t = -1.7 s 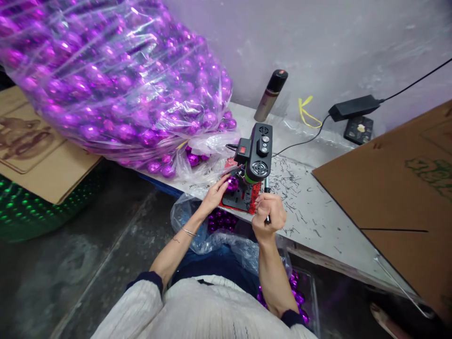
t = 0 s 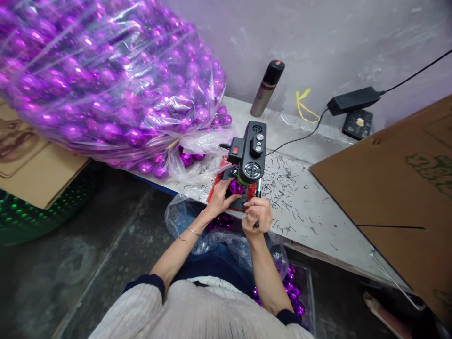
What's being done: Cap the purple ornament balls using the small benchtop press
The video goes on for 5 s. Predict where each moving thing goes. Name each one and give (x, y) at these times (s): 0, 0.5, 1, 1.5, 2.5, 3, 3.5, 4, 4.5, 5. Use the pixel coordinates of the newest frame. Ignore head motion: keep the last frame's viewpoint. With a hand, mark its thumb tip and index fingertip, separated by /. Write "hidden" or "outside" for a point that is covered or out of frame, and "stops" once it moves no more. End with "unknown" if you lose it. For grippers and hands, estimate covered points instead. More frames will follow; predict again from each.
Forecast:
purple ornament ball: (236, 187) (236, 188) (236, 188) (224, 221) hidden hidden hidden hidden hidden hidden
purple ornament ball: hidden hidden hidden hidden (198, 159) (216, 160) (212, 160) (226, 184) (235, 188) (236, 189)
black press lever handle: (257, 215) (256, 216) (251, 214) (262, 212) (259, 213) (260, 213) (265, 210) (271, 206) (267, 209) (257, 214)
left hand: (239, 195)/(235, 179) (240, 196)/(235, 179) (240, 195)/(235, 178) (229, 234)/(224, 209) (203, 164)/(196, 153) (220, 164)/(212, 156) (214, 160)/(214, 154) (232, 188)/(224, 178) (241, 197)/(234, 180) (241, 197)/(234, 179)
right hand: (252, 210)/(244, 212) (252, 212)/(244, 213) (249, 211)/(242, 214) (259, 203)/(250, 210) (254, 205)/(247, 212) (254, 206)/(247, 212) (258, 201)/(250, 210) (264, 195)/(256, 206) (261, 199)/(253, 206) (254, 208)/(247, 213)

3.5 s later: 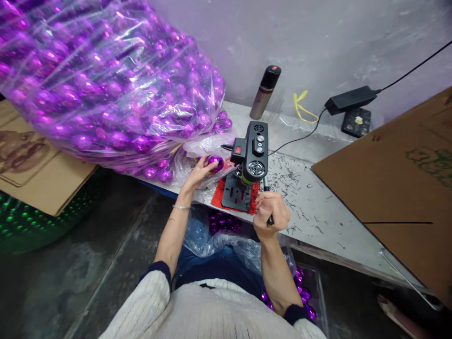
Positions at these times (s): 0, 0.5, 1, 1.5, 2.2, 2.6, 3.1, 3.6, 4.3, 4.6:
purple ornament ball: (215, 163) (230, 186) (239, 190) (239, 190) (240, 189) (240, 188) (228, 223) hidden hidden hidden
purple ornament ball: hidden hidden hidden hidden hidden hidden hidden hidden (206, 164) (219, 185)
black press lever handle: (269, 209) (275, 204) (272, 208) (262, 213) (260, 214) (257, 213) (265, 211) stops
left hand: (217, 163)/(216, 157) (236, 190)/(228, 180) (245, 198)/(237, 182) (245, 198)/(237, 181) (244, 197)/(237, 181) (244, 195)/(237, 180) (232, 235)/(227, 213) (208, 160)/(209, 154) (205, 160)/(207, 159) (217, 186)/(216, 180)
right hand: (262, 201)/(255, 210) (268, 194)/(261, 205) (265, 198)/(258, 205) (258, 208)/(252, 213) (258, 213)/(249, 213) (255, 210)/(248, 213) (261, 201)/(252, 208) (259, 202)/(250, 209) stops

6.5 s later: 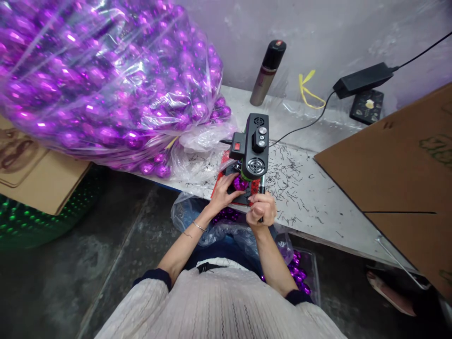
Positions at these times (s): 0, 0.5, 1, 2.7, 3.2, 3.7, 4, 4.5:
purple ornament ball: (240, 183) (241, 182) (222, 195) hidden hidden hidden hidden hidden
purple ornament ball: hidden hidden hidden hidden (212, 154) (217, 153) (216, 160) (222, 161)
black press lever handle: (261, 209) (256, 210) (273, 204) (265, 207) stops
left hand: (244, 193)/(240, 174) (244, 192)/(239, 173) (227, 203)/(219, 185) unknown
right hand: (256, 209)/(250, 208) (254, 207)/(248, 208) (268, 192)/(258, 200) (260, 199)/(252, 208) stops

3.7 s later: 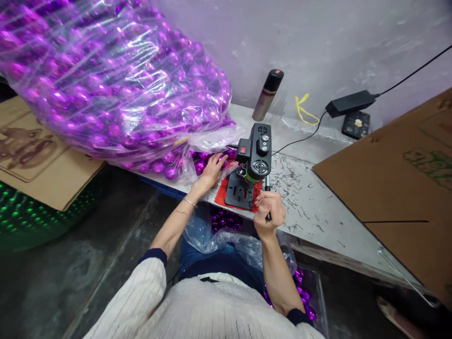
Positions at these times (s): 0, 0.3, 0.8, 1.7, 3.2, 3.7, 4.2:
purple ornament ball: (221, 160) (220, 167) (226, 167) (241, 184) (244, 189) stops
black press lever handle: (268, 207) (268, 208) (269, 207) (278, 201) (268, 209) (265, 209) (259, 210)
left hand: (222, 172)/(227, 158) (214, 166)/(212, 151) (227, 165)/(223, 161) (245, 194)/(239, 178) (247, 199)/(243, 180) stops
right hand: (263, 200)/(256, 208) (262, 200)/(256, 208) (264, 199)/(257, 207) (273, 191)/(264, 200) (262, 204)/(257, 209) (262, 208)/(254, 211) (257, 207)/(251, 211)

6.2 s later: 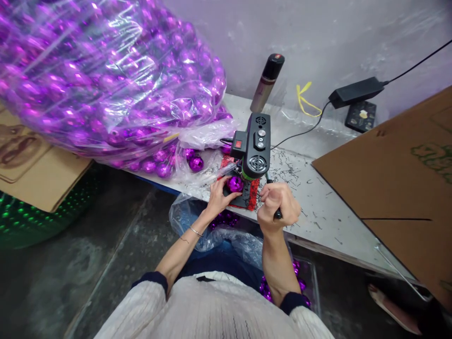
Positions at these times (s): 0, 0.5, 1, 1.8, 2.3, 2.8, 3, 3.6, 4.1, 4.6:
purple ornament ball: (235, 184) (239, 186) (239, 186) (239, 187) (228, 217) hidden hidden hidden hidden hidden
purple ornament ball: (196, 163) (196, 163) (196, 163) (196, 163) (196, 163) (198, 164) (202, 164) (235, 186) (236, 184) (239, 185)
black press lever handle: (275, 202) (271, 208) (261, 212) (255, 210) (266, 203) (265, 204) (265, 204) (270, 205) (267, 208) (267, 210)
left hand: (241, 193)/(231, 177) (242, 197)/(238, 176) (242, 198)/(239, 177) (242, 196)/(238, 176) (233, 229)/(228, 204) (202, 169)/(199, 154) (212, 171)/(202, 153) (239, 193)/(235, 177) (240, 193)/(238, 177) (243, 195)/(239, 177)
right hand: (269, 192)/(260, 199) (263, 198)/(255, 204) (256, 207)/(249, 209) (253, 208)/(246, 210) (261, 198)/(253, 206) stops

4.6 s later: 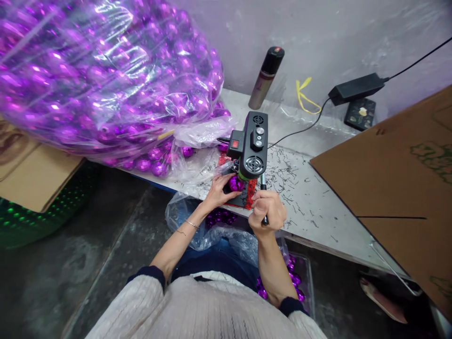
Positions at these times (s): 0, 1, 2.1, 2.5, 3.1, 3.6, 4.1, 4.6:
purple ornament ball: (236, 184) (236, 184) (217, 252) (217, 252) (221, 240) hidden hidden hidden
purple ornament ball: (187, 152) (187, 152) (197, 157) (200, 159) (187, 171) (215, 230) (206, 243) (168, 308)
black press lever handle: (264, 209) (256, 210) (263, 208) (263, 208) (270, 199) stops
clear plastic collection bag: (222, 233) (222, 233) (222, 233) (222, 233) (222, 233) (223, 222) (224, 229) (220, 270)
left hand: (240, 194)/(236, 175) (240, 192)/(236, 175) (194, 148)/(191, 148) (206, 163)/(204, 149) (193, 176)/(186, 159) (221, 230)/(220, 230) (213, 247)/(211, 238) outside/(180, 303)
right hand: (258, 201)/(251, 207) (255, 209)/(245, 209) (259, 199)/(249, 206) (255, 200)/(250, 200) (223, 246)/(221, 242) (232, 224)/(234, 216) (239, 254)/(236, 252) outside

